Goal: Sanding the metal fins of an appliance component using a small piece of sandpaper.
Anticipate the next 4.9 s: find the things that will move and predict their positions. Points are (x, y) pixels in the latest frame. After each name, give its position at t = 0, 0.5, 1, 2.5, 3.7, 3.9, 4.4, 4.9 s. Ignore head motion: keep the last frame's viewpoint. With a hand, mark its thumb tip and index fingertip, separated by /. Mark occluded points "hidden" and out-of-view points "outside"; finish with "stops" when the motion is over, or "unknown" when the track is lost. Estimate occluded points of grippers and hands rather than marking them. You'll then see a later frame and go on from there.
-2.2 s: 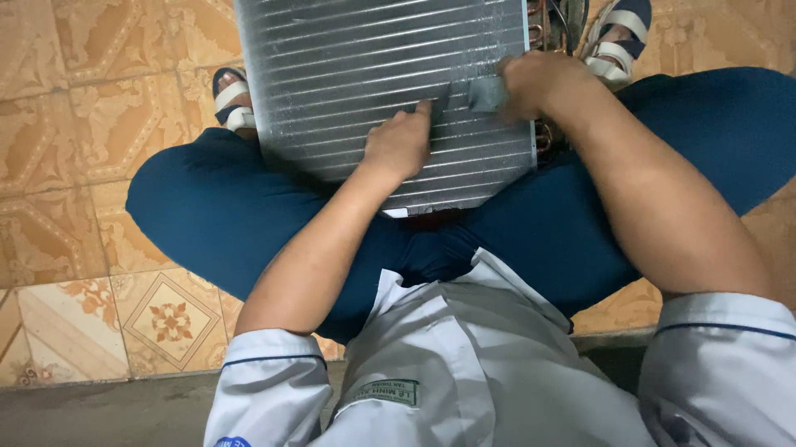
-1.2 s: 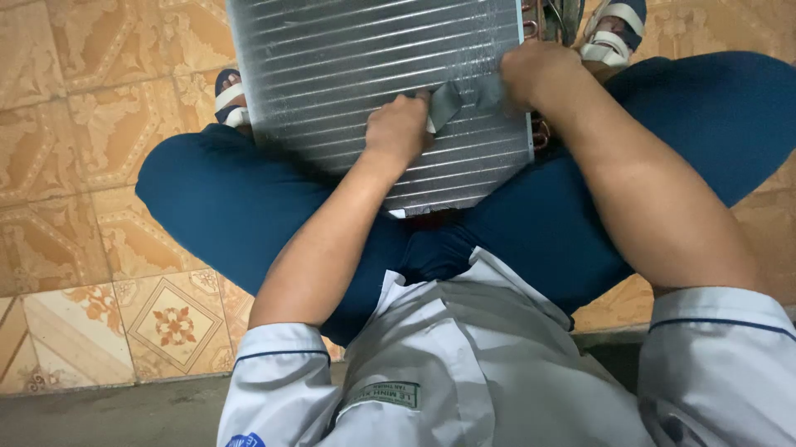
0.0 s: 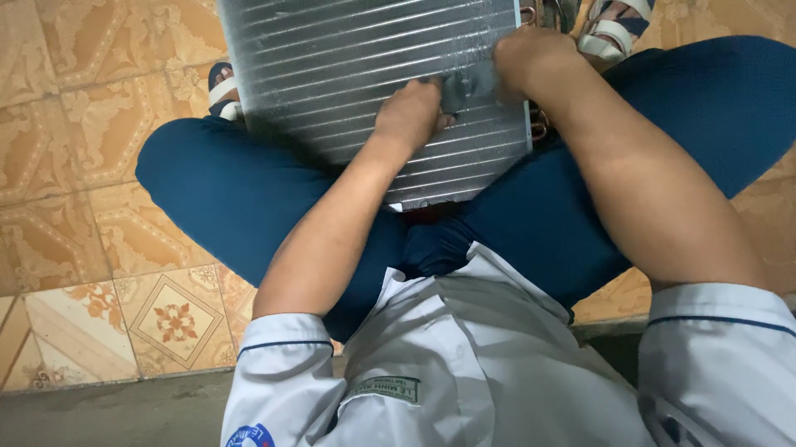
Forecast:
narrow gray sandpaper strip: (453, 94) (455, 92) (448, 80) stops
wide folded gray sandpaper: (483, 81) (483, 78) (487, 68) (479, 56) (475, 63) (472, 62) (472, 64) (480, 58)
left hand: (443, 122)/(435, 95) (447, 119)/(439, 92) (433, 105)/(433, 81) (428, 108)/(436, 65) (432, 107)/(442, 80) (433, 106)/(441, 68) (431, 101)/(445, 66) (426, 104)/(436, 64)
right hand: (516, 89)/(520, 69) (517, 93)/(521, 71) (526, 73)/(524, 63) (510, 72)/(516, 49) (512, 82)/(511, 67) (515, 84)/(505, 63) (508, 80)/(502, 70) (518, 80)/(510, 60)

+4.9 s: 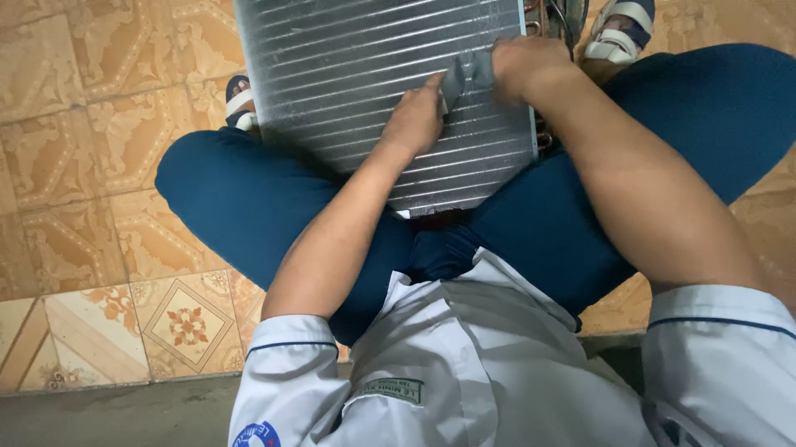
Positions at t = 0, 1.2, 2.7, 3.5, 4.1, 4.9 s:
narrow gray sandpaper strip: (451, 86) (455, 88) (446, 76) (445, 87) (418, 56) (444, 94)
left hand: (430, 114)/(440, 75) (433, 109)/(444, 80) (435, 96)/(442, 65) (434, 106)/(438, 75) (412, 88)/(410, 60) (421, 125)/(432, 86)
right hand: (520, 90)/(512, 70) (518, 93)/(506, 75) (515, 75)/(505, 57) (508, 87)/(497, 62) (510, 84)/(509, 68) (489, 79)/(501, 58)

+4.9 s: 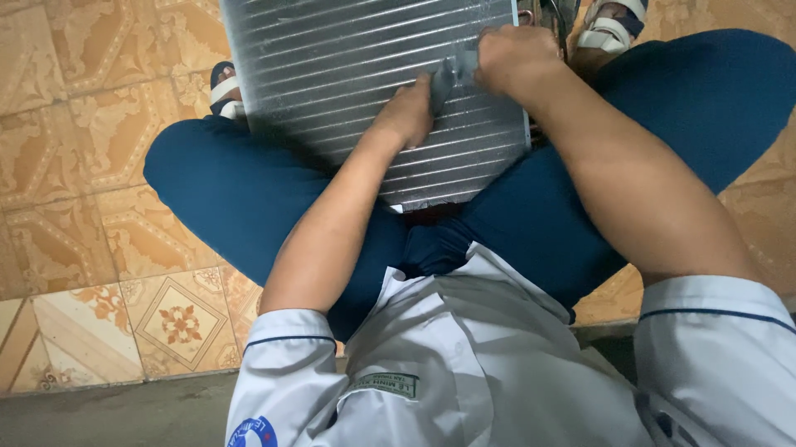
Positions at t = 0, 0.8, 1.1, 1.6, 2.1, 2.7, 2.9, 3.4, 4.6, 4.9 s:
left hand: (417, 118)/(428, 78) (421, 119)/(430, 78) (430, 114)/(435, 83) (422, 97)/(427, 65) (424, 116)/(431, 76) (422, 112)/(432, 76) (425, 108)/(436, 78) (426, 107)/(431, 77) (422, 116)/(423, 87) (422, 109)/(422, 76)
right hand: (486, 70)/(498, 49) (494, 76)/(498, 62) (477, 78)/(492, 65) (480, 61)/(499, 48) (490, 66)/(501, 56) (498, 78)/(503, 63) (492, 75)/(502, 59) (492, 81)/(500, 61) (506, 80)/(512, 72) (511, 74)/(512, 60)

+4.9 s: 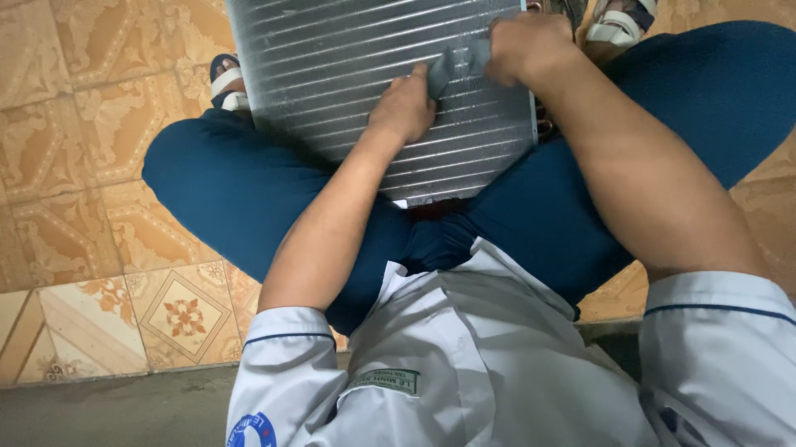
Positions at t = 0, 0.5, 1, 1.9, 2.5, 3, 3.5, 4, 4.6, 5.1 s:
narrow gray sandpaper strip: (439, 76) (443, 77) (445, 78) (445, 76) (446, 76) (445, 77) (445, 85) (442, 79) (434, 72) (426, 86)
wide folded gray sandpaper: (479, 56) (477, 54) (474, 59) (478, 63) (475, 62) (477, 61) (480, 64) (495, 66) (499, 72) (507, 78)
left hand: (425, 103)/(425, 69) (426, 106)/(433, 69) (426, 110)/(432, 81) (424, 107)/(431, 73) (430, 107)/(436, 73) (428, 106)/(433, 71) (426, 113)/(432, 78) (431, 106)/(429, 71) (416, 107)/(417, 80) (409, 108)/(419, 96)
right hand: (515, 68)/(517, 54) (502, 65)/(511, 47) (496, 73)/(502, 49) (511, 80)/(514, 73) (508, 77)/(513, 69) (503, 71)/(514, 68) (513, 75)/(519, 72) (512, 72)/(529, 65) (538, 81)/(523, 65) (543, 97)/(520, 75)

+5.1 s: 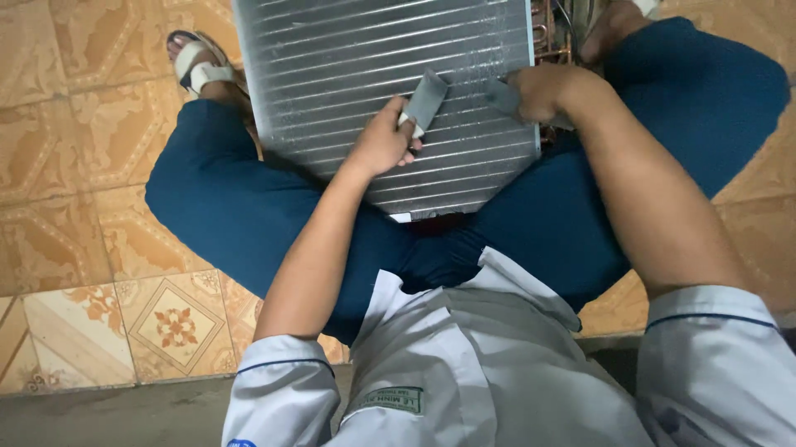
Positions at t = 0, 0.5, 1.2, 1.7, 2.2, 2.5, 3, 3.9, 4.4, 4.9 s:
narrow gray sandpaper strip: (424, 103) (426, 114) (418, 112) (413, 110) (423, 116) (428, 119) (435, 117) (442, 132) stops
wide folded gray sandpaper: (502, 97) (485, 99) (487, 92) (480, 96) (475, 104) (480, 98) (489, 94) (476, 121) stops
left hand: (408, 124)/(418, 112) (421, 141)/(413, 121) (416, 140)/(407, 111) (412, 138)/(406, 119) (419, 136)/(413, 114) (426, 142)/(420, 112) (430, 133)/(430, 114) (432, 152)/(429, 134) (430, 153)/(435, 139) (434, 153)/(439, 135)
right hand: (538, 116)/(515, 93) (487, 117)/(498, 92) (490, 110)/(500, 88) (482, 123)/(490, 103) (483, 119)/(484, 98) (480, 111)/(494, 88) (490, 103)/(503, 81) (473, 128)/(483, 117) (475, 131)/(485, 107) (475, 132)/(478, 114)

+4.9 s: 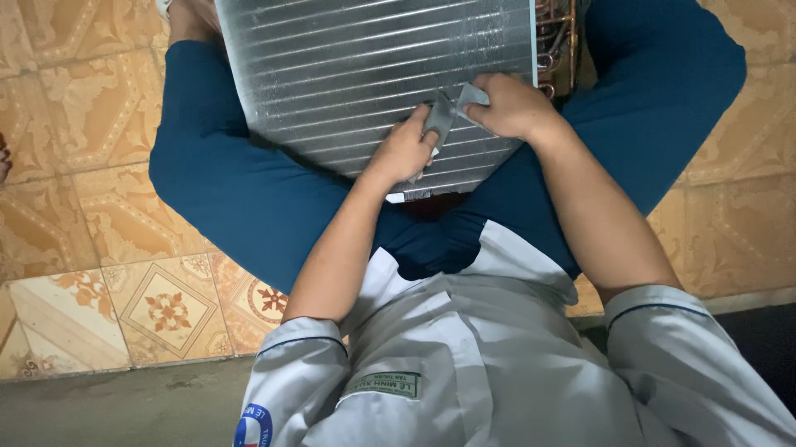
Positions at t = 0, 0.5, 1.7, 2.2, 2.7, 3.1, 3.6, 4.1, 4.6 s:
narrow gray sandpaper strip: (438, 118) (420, 99) (432, 112) (435, 111) (438, 112) (440, 110) (429, 95) (447, 84) (447, 86)
wide folded gray sandpaper: (471, 101) (480, 91) (469, 96) (472, 97) (474, 97) (474, 96) (499, 66) (495, 66) (480, 74)
left hand: (430, 133)/(435, 115) (413, 116)/(414, 94) (424, 129)/(427, 108) (426, 129)/(428, 110) (428, 129)/(432, 109) (432, 129)/(432, 107) (426, 132)/(419, 89) (439, 112)/(439, 85) (443, 113)/(440, 92)
right hand: (473, 111)/(475, 92) (477, 100)/(483, 87) (469, 106)/(475, 87) (471, 105)/(476, 92) (473, 106)/(480, 88) (473, 105)/(480, 89) (503, 85)/(506, 51) (500, 84)/(503, 50) (483, 95)/(485, 66)

